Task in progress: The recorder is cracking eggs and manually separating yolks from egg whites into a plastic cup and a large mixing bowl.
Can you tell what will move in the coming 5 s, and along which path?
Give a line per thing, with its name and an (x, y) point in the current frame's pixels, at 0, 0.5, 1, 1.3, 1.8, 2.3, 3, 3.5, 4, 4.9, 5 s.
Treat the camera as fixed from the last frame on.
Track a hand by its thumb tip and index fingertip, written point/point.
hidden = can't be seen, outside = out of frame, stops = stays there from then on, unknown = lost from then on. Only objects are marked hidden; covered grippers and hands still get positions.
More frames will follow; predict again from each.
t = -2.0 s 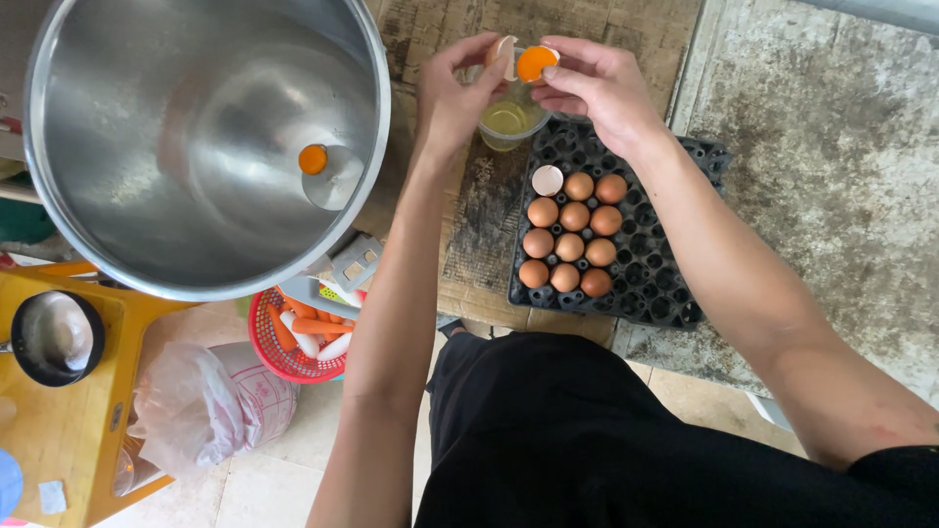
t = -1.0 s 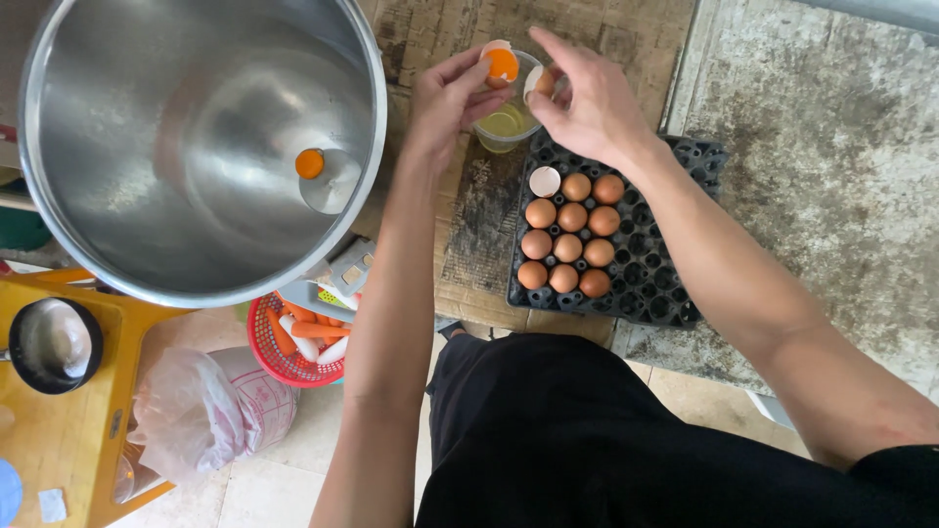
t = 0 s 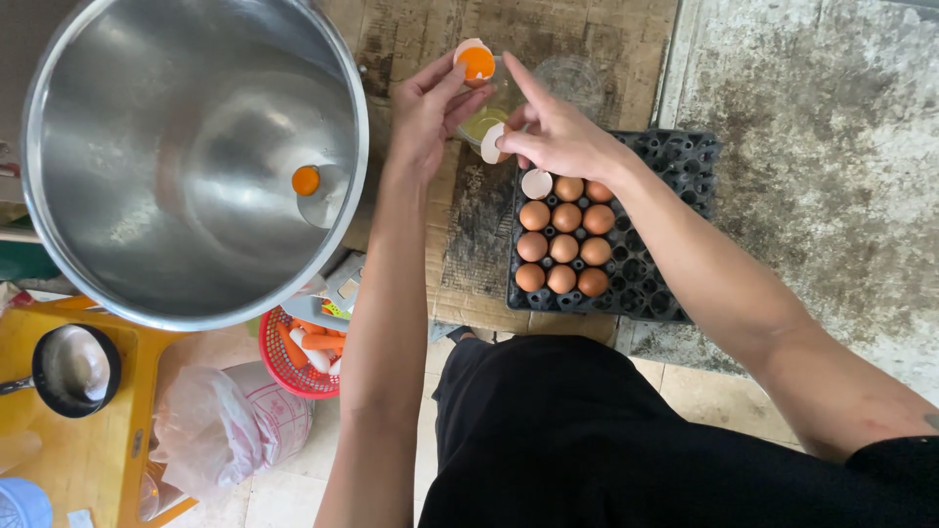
brown eggshell half: (474, 60) (472, 50) (469, 56) (469, 54) (377, 22) (307, 133) (412, 61) (468, 69) (454, 86) (484, 98) (484, 98)
brown eggshell half: (494, 142) (489, 147) (495, 148) (507, 145) (510, 133) (514, 125) (466, 159) (494, 140) (493, 154) (470, 102) (471, 102)
left hand: (460, 66)/(467, 50) (460, 62)/(456, 39) (458, 68)/(462, 49) (459, 67)/(465, 45) (354, 30)/(368, 6) (309, 125)/(304, 122) (416, 100)/(414, 35) (462, 101)/(476, 45) (461, 84)/(463, 68) (495, 122)/(481, 73) (495, 123)/(486, 70)
right hand: (502, 146)/(512, 52) (497, 158)/(507, 41) (499, 160)/(501, 48) (509, 150)/(503, 55) (524, 131)/(530, 56) (551, 116)/(553, 36) (506, 151)/(480, 49) (512, 134)/(470, 74) (515, 156)/(476, 115) (495, 115)/(497, 61) (495, 113)/(497, 64)

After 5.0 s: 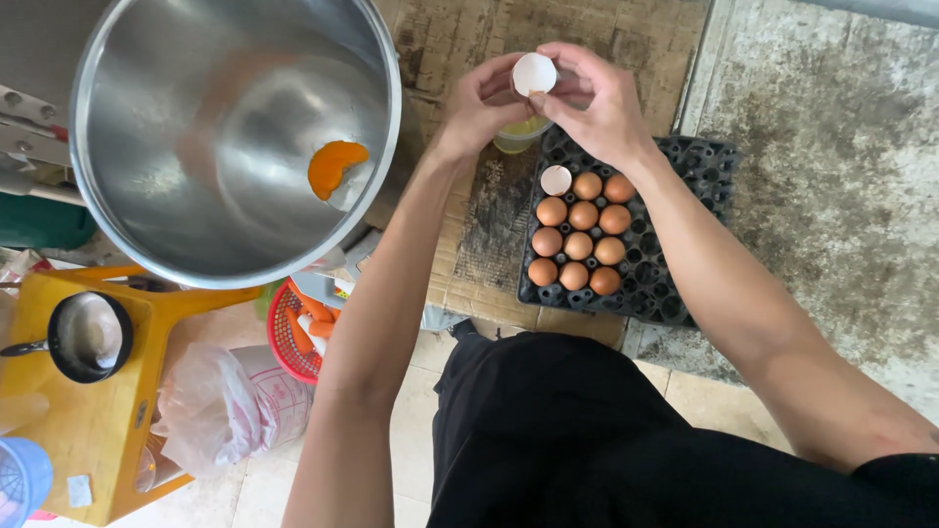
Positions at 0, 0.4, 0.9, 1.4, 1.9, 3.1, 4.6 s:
brown eggshell half: (534, 73) (562, 148) (544, 211) stops
brown egg: (587, 185) (586, 179) (584, 173) (599, 132) (421, 79) (542, 95) (529, 107)
left hand: (534, 111)/(527, 57) (511, 99)/(509, 71) (526, 96)/(526, 71) (503, 86)/(501, 46) (394, 73)/(394, 56) (549, 101)/(547, 64) (527, 81)/(522, 63)
right hand: (536, 100)/(541, 49) (568, 167)/(567, 129) (580, 191)/(560, 128) (629, 126)/(599, 105) (452, 106)/(432, 47) (556, 101)/(548, 68) (542, 112)/(531, 88)

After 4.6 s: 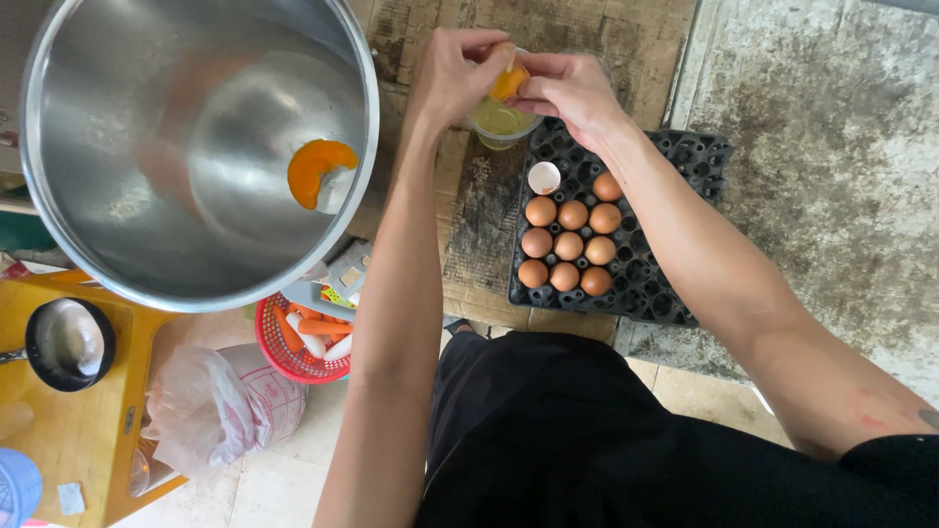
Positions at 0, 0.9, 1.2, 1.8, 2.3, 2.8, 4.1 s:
brown egg: (509, 78) (518, 79) (525, 70) (525, 63) (530, 58) (536, 56) (524, 63)
brown eggshell half: (497, 59) (480, 60) (487, 73) (497, 80) (495, 78) (493, 74) (486, 70)
left hand: (506, 52)/(501, 33) (465, 39)/(471, 38) (476, 60)/(480, 53) (487, 67)/(491, 55) (479, 62)/(484, 53) (477, 60)/(480, 48) (485, 61)/(481, 42)
right hand: (522, 85)/(511, 60) (533, 89)/(524, 55) (538, 82)/(532, 43) (532, 83)/(524, 45) (535, 80)/(526, 41) (536, 75)/(541, 33) (537, 72)/(536, 40)

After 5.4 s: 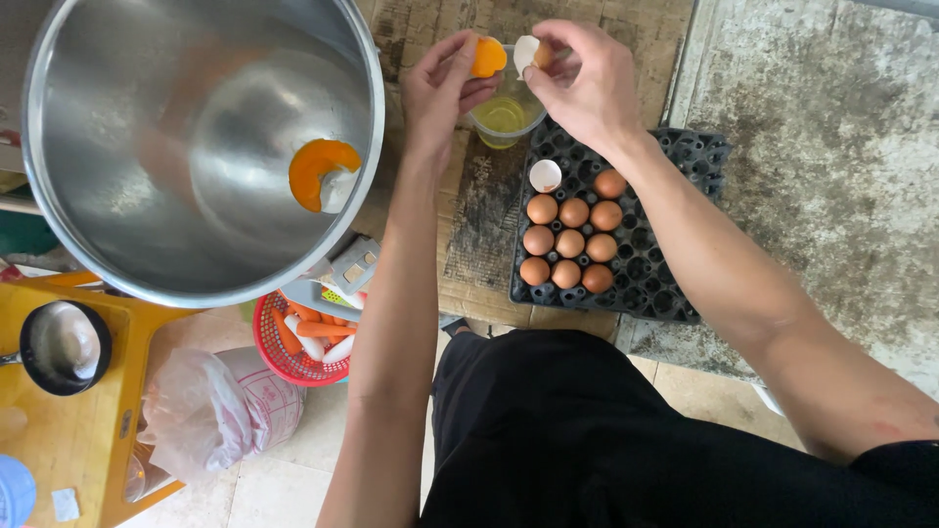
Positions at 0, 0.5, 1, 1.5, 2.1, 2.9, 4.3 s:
brown egg: (533, 54) (526, 66) (523, 87) (509, 129) (517, 122) (527, 78) (554, 193)
brown eggshell half: (487, 57) (486, 54) (485, 49) (482, 44) outside (365, 60) hidden
brown egg: (609, 183) (609, 183) (609, 183) (609, 183) (609, 183) (609, 183) (640, 163)
left hand: (468, 45)/(473, 32) (468, 41)/(474, 28) (465, 36)/(471, 25) (459, 33)/(466, 21) outside (364, 47)/(361, 37) (566, 49)/(562, 28)
right hand: (531, 70)/(537, 29) (533, 77)/(532, 50) (521, 87)/(522, 32) (505, 133)/(513, 41) (522, 115)/(528, 48) (543, 83)/(534, 54) (619, 176)/(640, 162)

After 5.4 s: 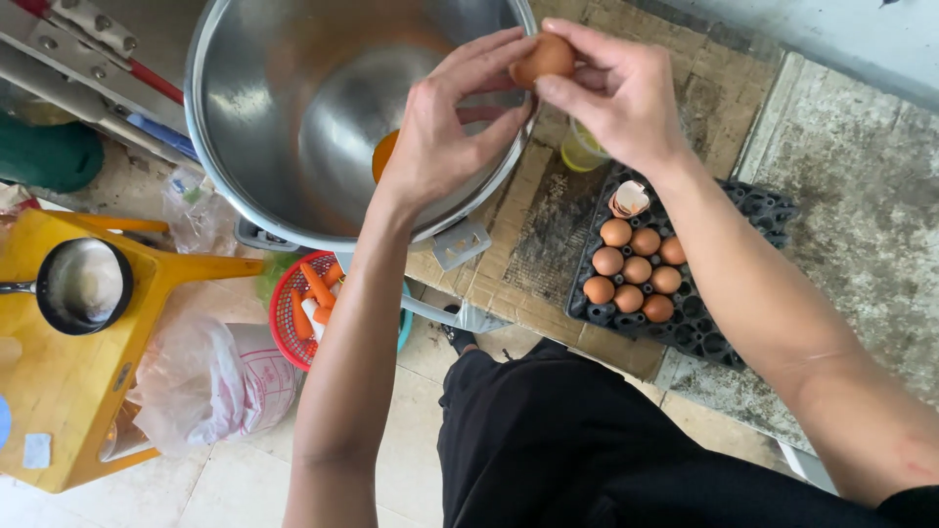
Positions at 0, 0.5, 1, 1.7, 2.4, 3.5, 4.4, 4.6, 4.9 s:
brown egg: (543, 60) (551, 86) (567, 103) (564, 102) (569, 101) (585, 77) (568, 90) stops
brown eggshell half: hidden hidden hidden (551, 91) (531, 84) (536, 91) (533, 85) (519, 99) (531, 86)
left hand: (523, 104)/(523, 30) (564, 104)/(557, 46) (581, 117)/(577, 90) (562, 101)/(563, 74) (531, 102)/(543, 60) (529, 101)/(529, 68) (546, 104)/(533, 64) (531, 113)/(521, 76) (536, 104)/(528, 64)
right hand: (547, 87)/(547, 26) (563, 102)/(551, 57) (574, 109)/(563, 91) (584, 109)/(563, 88) (589, 101)/(564, 85) (574, 98)/(582, 55) (584, 100)/(569, 74) stops

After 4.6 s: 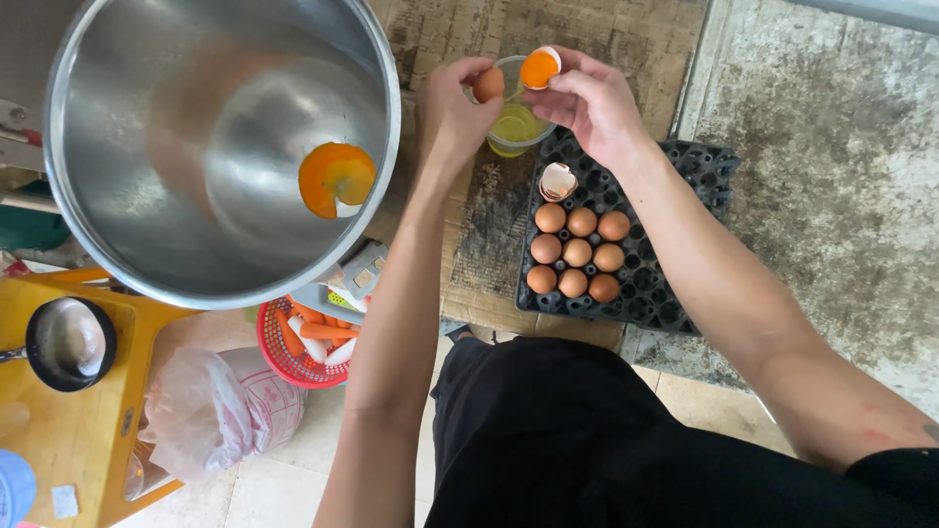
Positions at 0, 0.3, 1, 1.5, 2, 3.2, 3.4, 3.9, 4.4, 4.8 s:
brown egg: (540, 67) (535, 67) (549, 50) (535, 63) (543, 56) (555, 49) (530, 104) (516, 130) (509, 137) (511, 137)
brown eggshell half: (489, 84) (498, 68) (501, 65) (503, 59) (498, 67) (502, 53) (502, 47) (504, 43) stops
left hand: (502, 97)/(489, 59) (506, 87)/(494, 46) (495, 79)/(490, 42) (505, 72)/(495, 35) (511, 83)/(497, 46) (493, 66)/(491, 33) (495, 60)/(489, 30) (496, 56)/(490, 26) stops
right hand: (559, 76)/(543, 50) (553, 76)/(538, 48) (541, 72)/(546, 25) (543, 78)/(538, 40) (560, 68)/(545, 39) (547, 75)/(555, 15) (531, 125)/(546, 13) (522, 144)/(538, 25) (521, 147)/(538, 29) (524, 147)/(539, 40)

